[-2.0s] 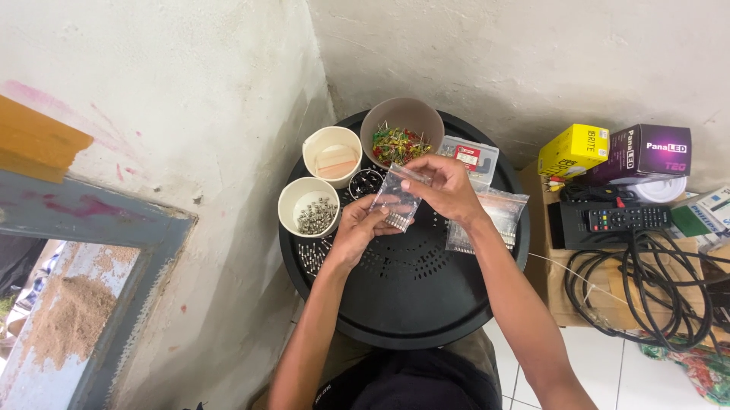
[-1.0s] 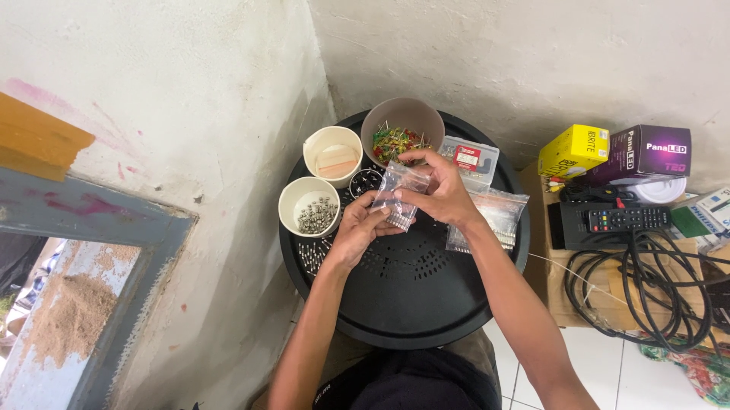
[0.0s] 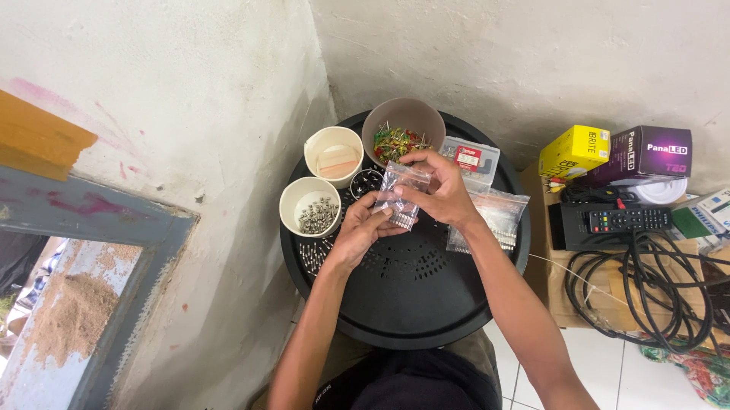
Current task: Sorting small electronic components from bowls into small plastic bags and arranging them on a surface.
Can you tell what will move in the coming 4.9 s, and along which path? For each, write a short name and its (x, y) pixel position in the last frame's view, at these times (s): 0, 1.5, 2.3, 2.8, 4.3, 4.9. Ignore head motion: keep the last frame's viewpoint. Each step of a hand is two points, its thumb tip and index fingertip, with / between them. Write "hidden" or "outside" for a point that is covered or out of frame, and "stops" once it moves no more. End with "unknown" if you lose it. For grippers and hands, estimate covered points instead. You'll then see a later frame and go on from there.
small clear zip bag of components: (403, 195) (405, 186) (405, 185) (404, 200) (403, 218) (397, 212)
right hand: (396, 194)/(401, 160) (405, 178)/(415, 155) (410, 173)/(414, 167) (405, 193)/(405, 186) (400, 210)/(399, 200) (401, 209)/(398, 195)

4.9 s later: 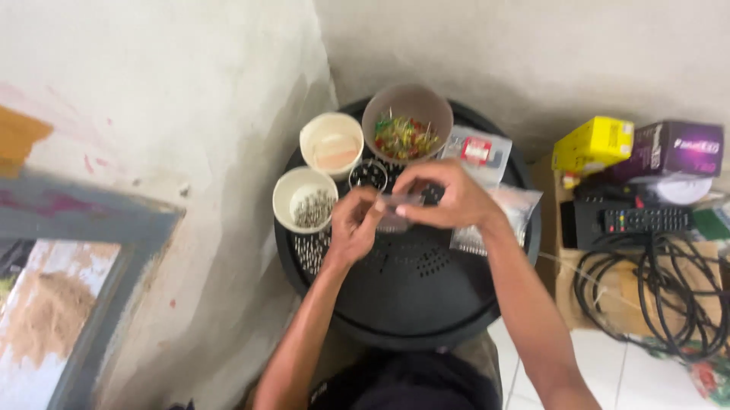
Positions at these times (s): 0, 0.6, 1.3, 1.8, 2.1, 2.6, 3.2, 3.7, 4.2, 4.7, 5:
small clear zip bag of components: (397, 212) (399, 213) (404, 213) (395, 210) (398, 210) (395, 210) (400, 214) (401, 212) (405, 203) (411, 193) (414, 187)
left hand: (379, 196)/(384, 204) (382, 197)/(386, 206) (386, 200)/(389, 205) (376, 196)/(382, 202) (389, 197)/(389, 201) (388, 198)/(392, 200) (391, 202)/(396, 203) (385, 199)/(397, 197) (388, 201)/(395, 195) (394, 206)/(392, 191) (398, 210)/(393, 189)
right hand: (401, 210)/(399, 195) (399, 208)/(401, 192) (398, 206)/(397, 189) (403, 202)/(406, 181) (399, 204)/(401, 186) (406, 203)/(409, 183) (402, 212)/(406, 189) (407, 201)/(411, 190) (419, 192)/(420, 184) (418, 191)/(433, 148) (423, 174)/(426, 159)

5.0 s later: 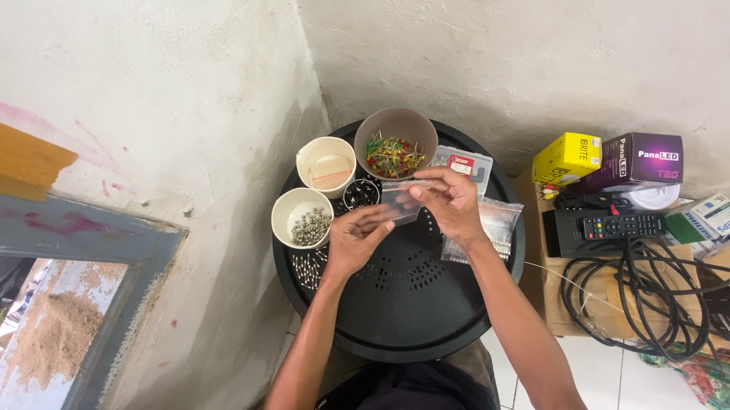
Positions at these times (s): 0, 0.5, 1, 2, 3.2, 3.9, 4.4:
small clear zip bag of components: (405, 200) (401, 197) (458, 173) (482, 228) (479, 229) (486, 230) (486, 230)
left hand: (393, 223)/(387, 204) (391, 221)/(385, 203) (394, 223)/(391, 211) (396, 224)/(396, 215) (399, 232)/(402, 232) (381, 232)/(377, 248) (357, 242)/(356, 258)
right hand: (414, 189)/(416, 175) (408, 199)/(404, 193) (465, 173)/(467, 170) (495, 221)/(501, 221) (466, 230)/(474, 229) (357, 271)/(360, 270) (347, 281)/(347, 274)

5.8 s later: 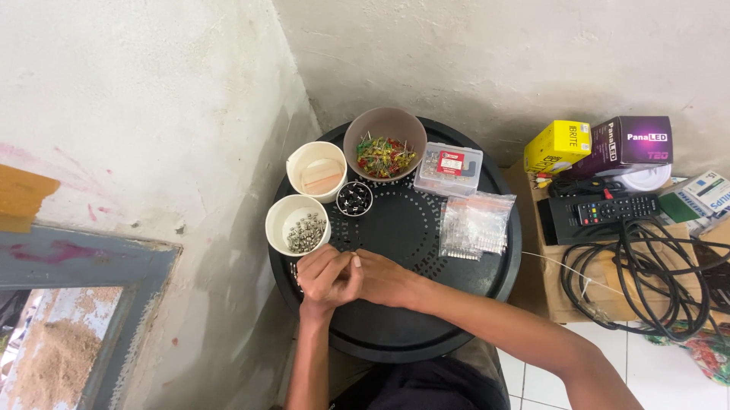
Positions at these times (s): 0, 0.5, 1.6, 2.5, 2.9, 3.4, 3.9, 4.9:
few small silver-tipped components: hidden hidden hidden (395, 235) (398, 231) (400, 229) (402, 229) (424, 223)
left hand: (353, 250)/(356, 259) (322, 292)/(314, 278) (353, 269)/(350, 260) (387, 244)/(388, 238) (392, 237)/(391, 231) (395, 236)/(393, 229) (391, 232)/(393, 224) (390, 231)/(391, 226)
right hand: (339, 275)/(352, 285) (353, 280)/(346, 276) (365, 267)/(369, 263) (402, 238)/(412, 237) (396, 243)/(406, 237) (401, 240)/(405, 233) (404, 236)/(394, 222) (424, 235)/(414, 219)

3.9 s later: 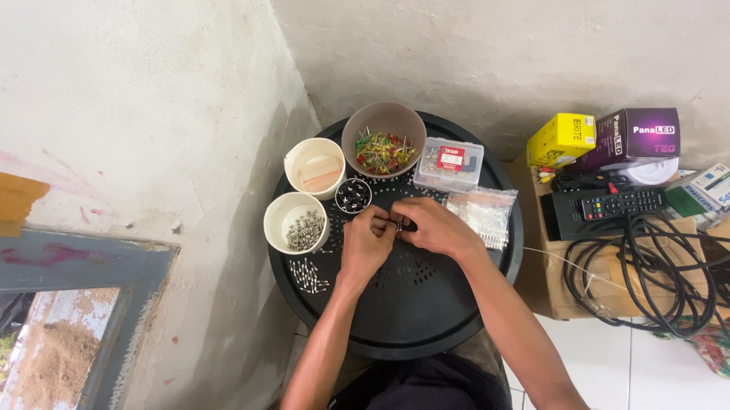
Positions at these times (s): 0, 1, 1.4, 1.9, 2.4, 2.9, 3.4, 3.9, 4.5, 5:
few small silver-tipped components: (399, 225) (421, 219) stops
left hand: (388, 228)/(389, 220) (387, 227)/(388, 223) (387, 226)/(388, 222) (386, 226)/(389, 222) (347, 262)/(353, 245) (338, 282)/(331, 250) (331, 284)/(331, 255) (331, 280)/(331, 256) (356, 260)/(364, 253) (407, 225)/(408, 221)
right hand: (401, 232)/(390, 219) (421, 231)/(411, 214) (421, 232)/(410, 213) (416, 233)/(406, 211) (422, 226)/(408, 214) (426, 224)/(410, 212) (426, 224)/(410, 211) (429, 224)/(410, 212) (438, 217)/(417, 211) (421, 229)/(417, 216)

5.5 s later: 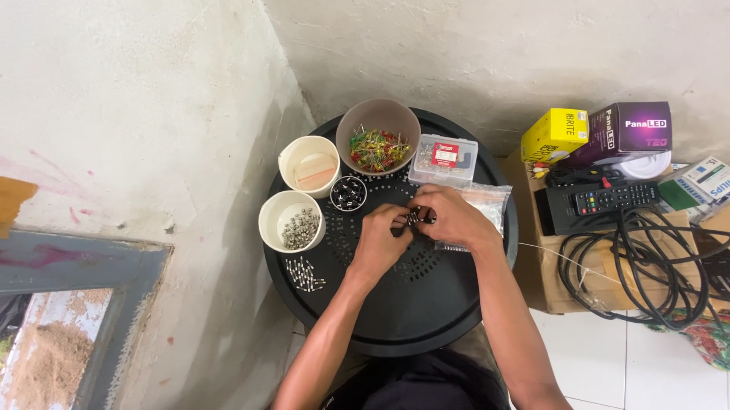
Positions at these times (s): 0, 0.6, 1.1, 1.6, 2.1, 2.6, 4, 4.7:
small silver-tipped component: hidden hidden hidden hidden hidden hidden (325, 279) (362, 251)
left hand: (408, 229)/(409, 212) (408, 226)/(414, 213) (409, 223)/(413, 210) (411, 224)/(412, 211) (407, 222)/(410, 208) (407, 224)/(409, 210) (320, 288)/(322, 282) (356, 256)/(359, 261)

